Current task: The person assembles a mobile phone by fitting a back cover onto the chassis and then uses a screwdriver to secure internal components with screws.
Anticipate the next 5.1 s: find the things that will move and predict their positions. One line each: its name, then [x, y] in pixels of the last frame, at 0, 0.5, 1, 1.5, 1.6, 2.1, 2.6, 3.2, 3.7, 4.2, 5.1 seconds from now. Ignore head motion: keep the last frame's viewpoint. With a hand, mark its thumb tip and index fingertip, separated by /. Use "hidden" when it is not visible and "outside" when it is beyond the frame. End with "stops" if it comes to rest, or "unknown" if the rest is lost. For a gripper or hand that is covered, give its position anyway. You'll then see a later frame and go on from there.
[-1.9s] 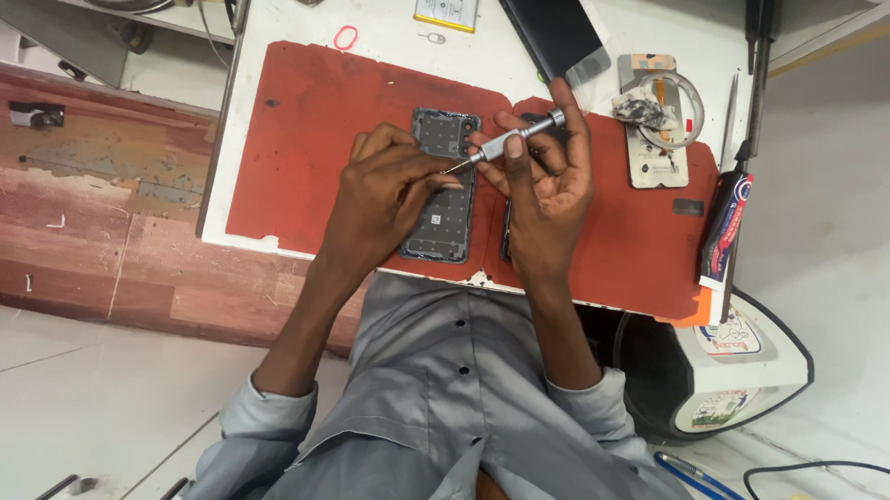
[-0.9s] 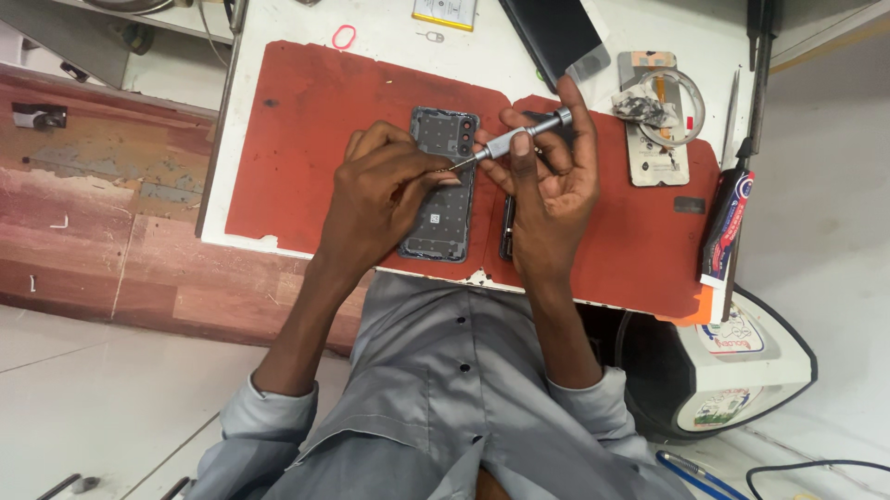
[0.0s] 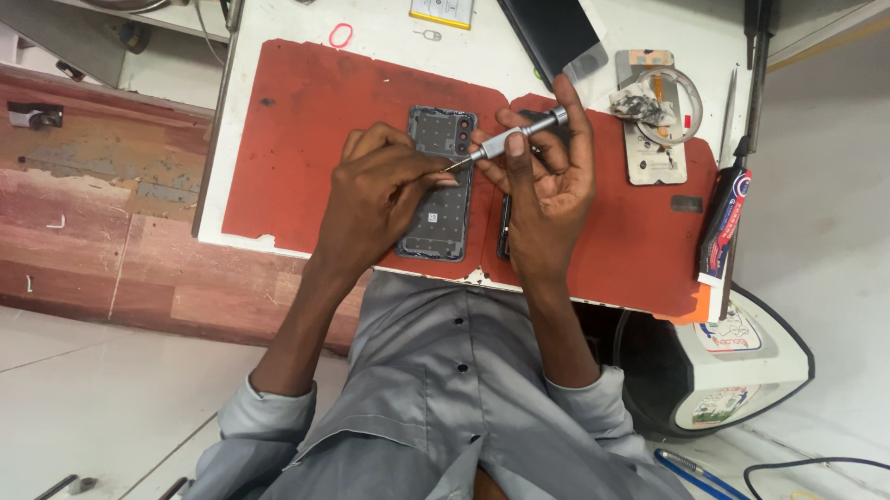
silver precision screwdriver: [510, 140] [594, 143] [626, 224] [624, 227] [624, 228] [620, 235] [602, 247] [614, 220] stops
left hand: [448, 178]/[445, 165] [445, 175]/[449, 170] [516, 264]/[521, 252] [528, 272]/[527, 256] [526, 272]/[526, 258] [528, 274]/[526, 257] [522, 267]/[528, 253] [527, 275]/[527, 259] stops
right hand: [513, 138]/[563, 84] [598, 149]/[662, 95] [630, 218]/[686, 179] [627, 224]/[681, 182] [626, 224]/[682, 184] [626, 236]/[676, 200] [619, 251]/[659, 214] [617, 203]/[651, 174] [612, 205]/[651, 173] [612, 205]/[646, 176] [607, 201]/[643, 178]

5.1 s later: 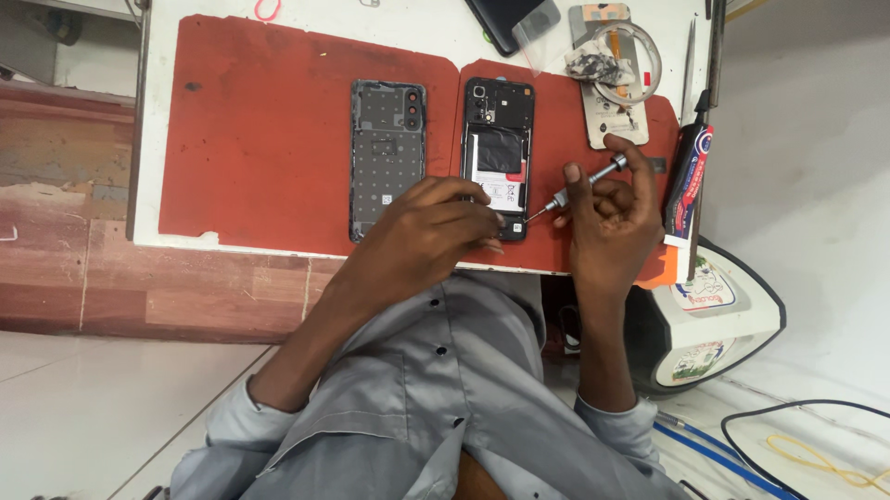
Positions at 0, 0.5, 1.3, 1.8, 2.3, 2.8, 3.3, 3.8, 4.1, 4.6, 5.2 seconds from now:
silver precision screwdriver: [577, 189] [577, 189] [575, 185] [571, 185] [577, 186] [578, 189] [594, 195] [588, 197] [582, 206] [557, 218] [551, 217]
left hand: [496, 252]/[494, 235] [503, 252]/[501, 232] [507, 252]/[504, 233] [511, 251]/[508, 237] [497, 250]/[510, 244] [496, 252]/[512, 242] [495, 249]/[512, 236] [499, 249]/[515, 237] [497, 249]/[512, 239] [493, 235]/[499, 215] [477, 195]/[487, 191]
right hand: [570, 170]/[605, 142] [566, 167]/[601, 139] [558, 162]/[598, 137] [554, 159]/[594, 136] [559, 163]/[602, 138] [559, 164]/[605, 136] [592, 179]/[653, 139] [579, 187]/[641, 145] [571, 199]/[633, 155] [568, 225]/[552, 205] [554, 230]/[573, 194]

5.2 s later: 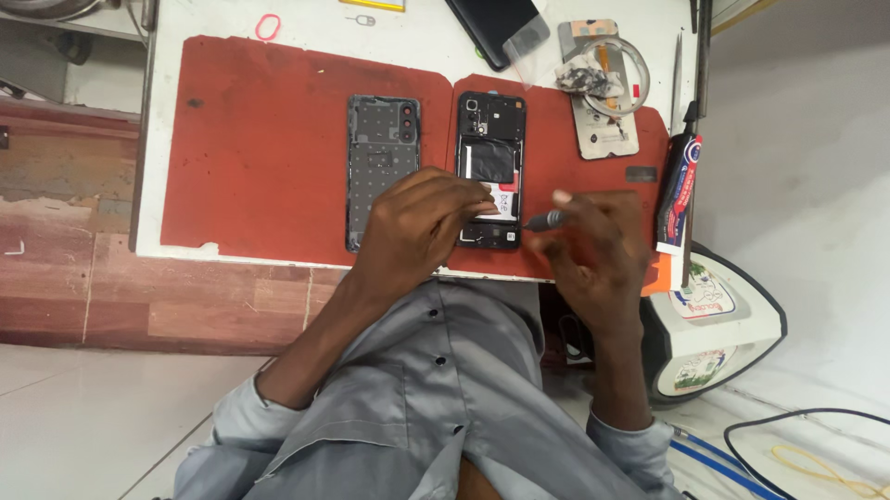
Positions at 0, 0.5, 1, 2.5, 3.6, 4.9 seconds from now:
silver precision screwdriver: [545, 221] [549, 218] [565, 166] [600, 108] [587, 106] [548, 110]
right hand: [549, 235]/[566, 198] [549, 226]/[543, 195] [552, 176]/[636, 129] [575, 112]/[664, 69] [561, 114]/[643, 68] [540, 130]/[566, 71]

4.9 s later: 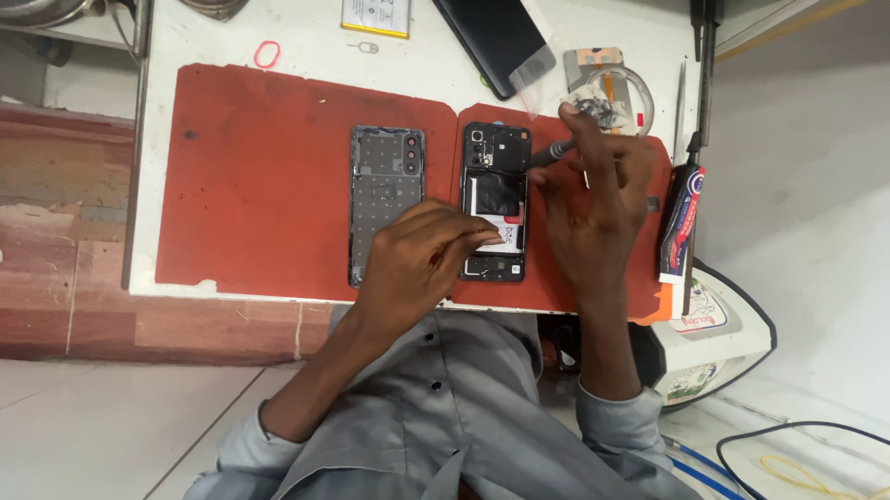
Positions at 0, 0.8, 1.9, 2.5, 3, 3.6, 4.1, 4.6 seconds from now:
silver precision screwdriver: [552, 151] [556, 170] [557, 169] [592, 171] [542, 181] [561, 167] [554, 153] [546, 152]
left hand: [479, 234]/[490, 226] [302, 124]/[322, 138] [478, 201]/[478, 197] [475, 205]/[475, 200] [477, 205]/[472, 198] [455, 189]/[462, 185] [458, 181]/[450, 181] [463, 189]/[451, 187]
right hand: [543, 168]/[572, 116] [555, 177]/[570, 131] [539, 179]/[565, 136] [579, 183]/[661, 142] [536, 188]/[605, 134] [539, 164]/[616, 119] [534, 152]/[604, 99] [528, 153]/[590, 100]

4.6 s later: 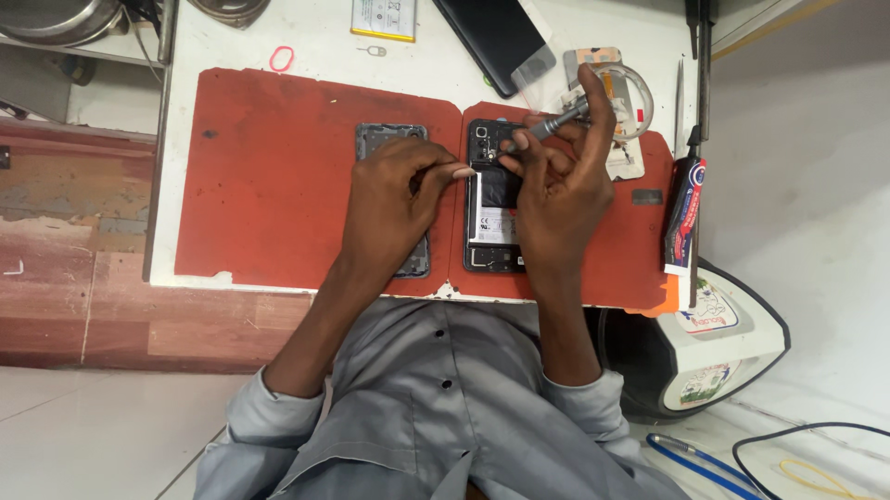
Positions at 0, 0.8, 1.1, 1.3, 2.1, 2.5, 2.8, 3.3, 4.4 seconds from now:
silver precision screwdriver: [547, 128] [515, 136] [515, 135] [516, 137] [521, 137] [520, 135] [543, 125] [517, 132] [515, 140]
left hand: [465, 166]/[454, 165] [463, 169]/[449, 169] [475, 193]/[472, 176] [463, 188]/[472, 175] [477, 191]/[465, 182] [466, 183]/[471, 152] [463, 184]/[466, 151] [464, 183]/[465, 149] [468, 187]/[457, 170]
right hand: [529, 130]/[589, 74] [538, 152]/[516, 96] [528, 144]/[520, 98] [503, 154]/[517, 97] [520, 145]/[532, 94] [511, 150]/[534, 95] [526, 135]/[589, 80] [508, 146]/[536, 91] [528, 149]/[528, 97]

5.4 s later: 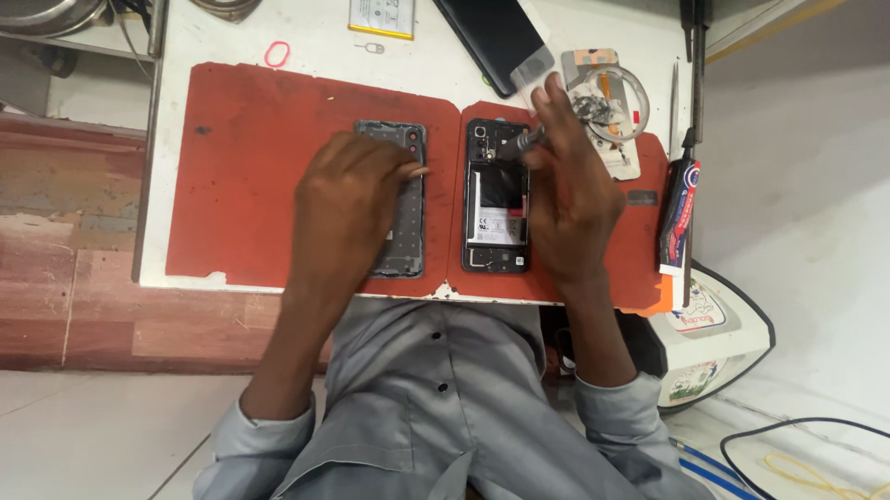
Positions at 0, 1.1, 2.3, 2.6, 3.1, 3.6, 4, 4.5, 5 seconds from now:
silver precision screwdriver: [526, 142] [569, 137] [542, 137] [525, 144] [522, 145] [566, 145] [592, 151] [548, 153] [548, 149]
left hand: [417, 168]/[405, 163] [427, 205]/[409, 197] [487, 165]/[457, 138] [482, 166]/[454, 136] [472, 148]/[457, 133] [480, 159]/[457, 132] [488, 176]/[460, 146] [484, 175]/[462, 144] [459, 162]/[455, 136]
right hand: [537, 146]/[544, 95] [554, 143]/[627, 97] [528, 146]/[586, 88] [514, 156]/[557, 107] [507, 159]/[545, 111] [557, 151]/[639, 105] [597, 152]/[653, 108] [531, 162]/[559, 114] [553, 163]/[557, 109]

